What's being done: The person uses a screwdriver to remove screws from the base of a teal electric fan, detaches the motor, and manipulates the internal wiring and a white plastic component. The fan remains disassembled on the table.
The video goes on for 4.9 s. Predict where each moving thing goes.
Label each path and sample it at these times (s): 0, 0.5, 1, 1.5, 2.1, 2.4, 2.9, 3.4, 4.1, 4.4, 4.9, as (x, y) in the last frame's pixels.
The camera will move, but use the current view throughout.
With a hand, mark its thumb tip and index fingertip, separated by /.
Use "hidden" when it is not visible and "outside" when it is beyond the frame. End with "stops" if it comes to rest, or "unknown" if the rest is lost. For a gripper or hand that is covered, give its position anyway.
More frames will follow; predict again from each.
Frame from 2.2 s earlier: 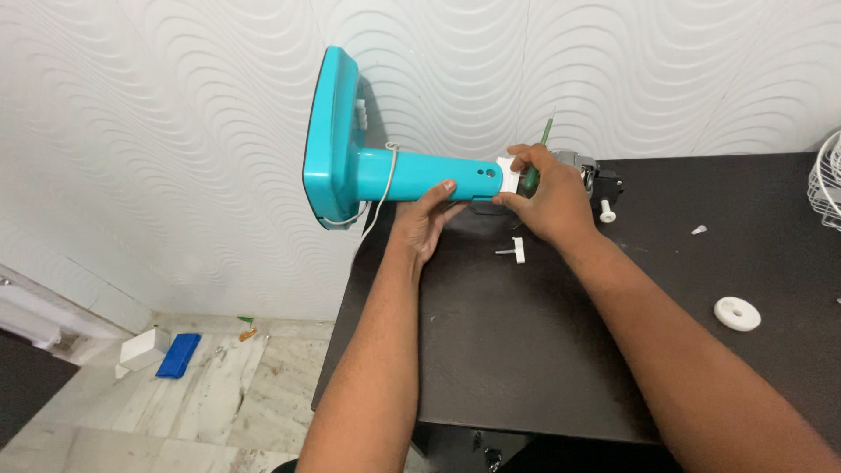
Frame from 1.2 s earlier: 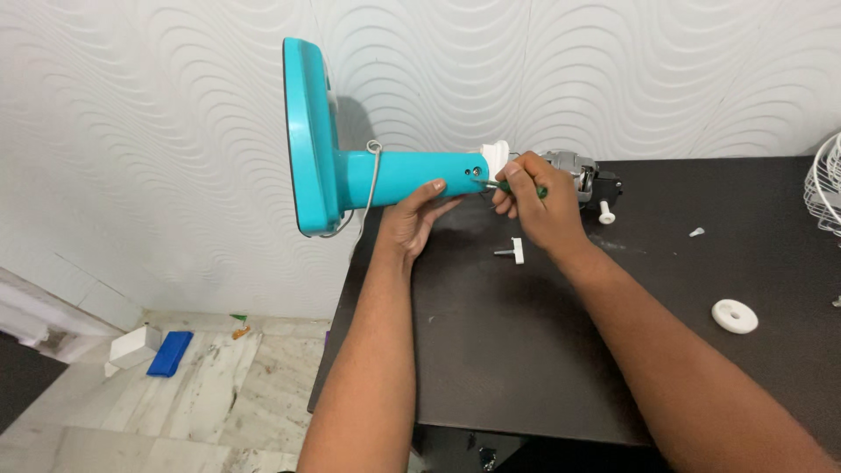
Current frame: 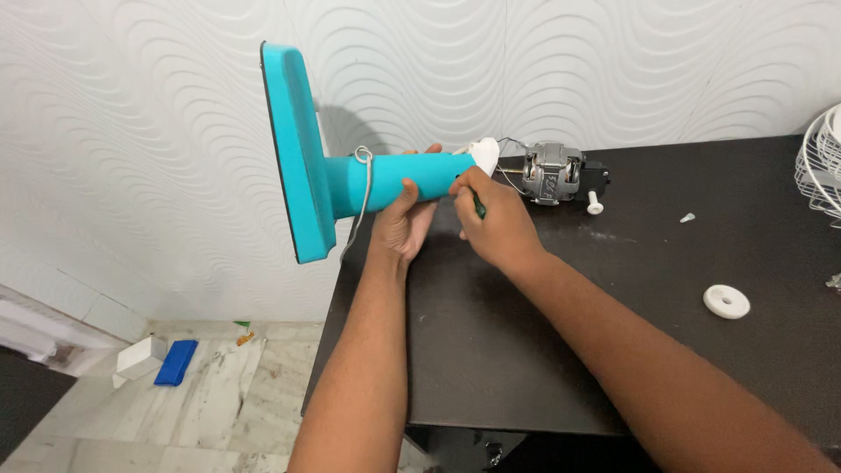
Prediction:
teal fan base with stand: (342, 184) (346, 170) (373, 154) (366, 154) (340, 157) (338, 161) (337, 161) (339, 158) stops
green-handled screwdriver: (474, 198) (461, 220) (461, 229) (496, 192) hidden hidden hidden hidden hidden hidden hidden
bolt with white wing knob: (508, 243) (508, 243) (508, 243) (508, 243) (508, 243) (508, 243) (455, 215) (452, 200) stops
left hand: (413, 181)/(420, 152) (433, 175)/(420, 153) (445, 177)/(434, 158) (436, 176)/(421, 154) (421, 174)/(414, 157) stops
right hand: (458, 190)/(456, 193) (450, 211)/(448, 211) (450, 226)/(446, 224) (479, 196)/(479, 195) (544, 213)/(543, 211) (528, 241)/(497, 231) (464, 225)/(464, 213) (460, 208)/(459, 204) (460, 208)/(473, 205) (472, 206)/(464, 201) (470, 210)/(468, 213)

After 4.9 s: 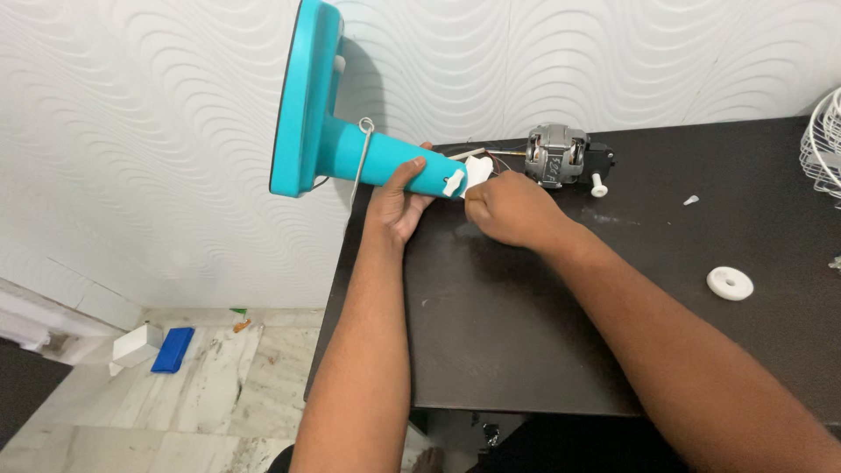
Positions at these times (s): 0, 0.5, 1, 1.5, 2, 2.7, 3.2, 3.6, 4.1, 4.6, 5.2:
teal fan base with stand: (342, 146) (340, 148) (340, 146) (338, 147) (339, 148) (357, 138) (369, 133) (369, 129) (361, 117) (374, 114) (374, 117)
left hand: (421, 161)/(416, 147) (420, 162)/(414, 149) (421, 161)/(414, 149) (420, 162)/(414, 149) (421, 161)/(417, 148) (434, 160)/(424, 142) (439, 158)/(430, 140) (440, 152)/(433, 143) (439, 153)/(429, 152) (445, 159)/(439, 146) (446, 161)/(440, 148)
right hand: (471, 198)/(468, 201) (481, 179)/(479, 189) (476, 190)/(459, 174) (477, 188)/(465, 183) (464, 196)/(446, 178) (464, 189)/(450, 166) (464, 190)/(446, 171) (463, 183)/(467, 182) (465, 173)/(461, 195) (463, 186)/(459, 168) (467, 182)/(454, 199)

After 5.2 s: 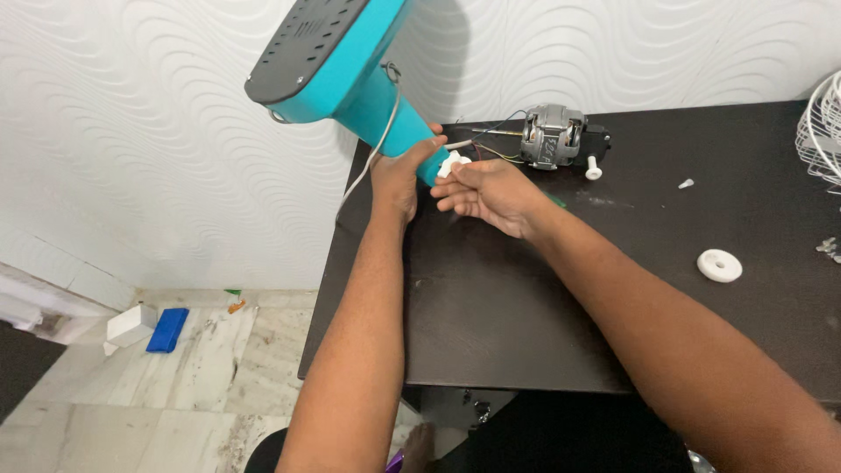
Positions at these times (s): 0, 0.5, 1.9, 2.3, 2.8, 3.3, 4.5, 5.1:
teal fan base with stand: (361, 95) (353, 92) (379, 93) (368, 90) (368, 90) (366, 89) (343, 84) (350, 84)
right hand: (459, 165)/(445, 183) (453, 168)/(456, 153) (460, 177)/(452, 164) (455, 173)/(444, 188) (457, 168)/(461, 170) (452, 170)/(450, 157) (449, 163)/(454, 165) (445, 165)/(452, 184)

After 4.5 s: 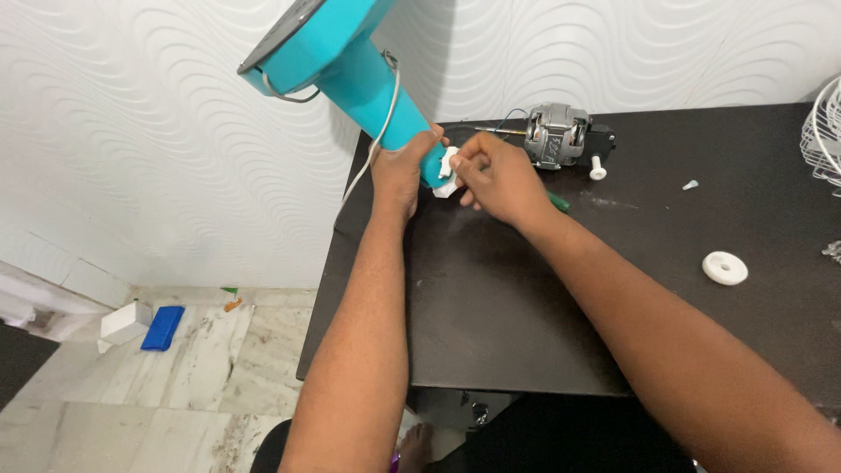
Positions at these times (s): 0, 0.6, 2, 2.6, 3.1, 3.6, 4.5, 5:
teal fan base with stand: (352, 76) (359, 76) (368, 81) (372, 78) (362, 83) (368, 78) stops
right hand: (456, 160)/(460, 162) (452, 162)/(458, 181) (455, 164)/(456, 158) (461, 164)/(454, 144) (455, 157)/(448, 179) (457, 164)/(454, 156) (458, 157)/(457, 149) (483, 154)/(459, 155)

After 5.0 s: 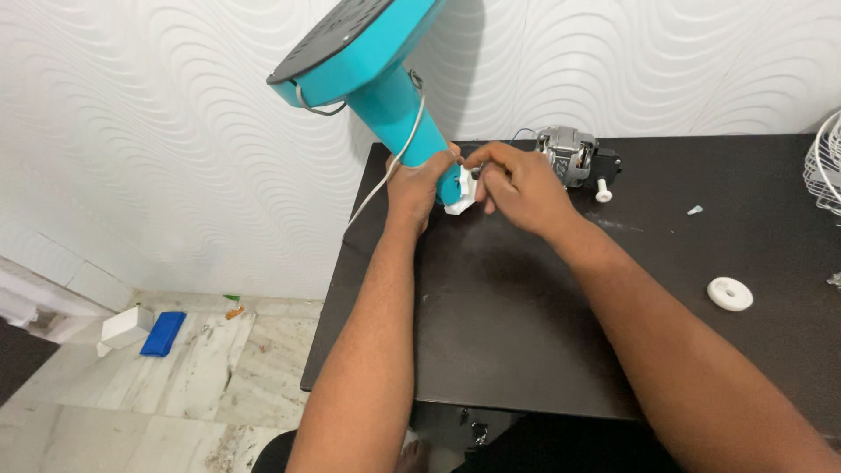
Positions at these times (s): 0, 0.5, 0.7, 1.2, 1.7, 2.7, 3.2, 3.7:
right hand: (493, 173)/(469, 173) (494, 180)/(468, 176) (484, 195)/(458, 196) (492, 179)/(461, 172) (487, 188)/(463, 192) (490, 180)/(467, 178) (483, 190)/(457, 190) (483, 181)/(464, 172)

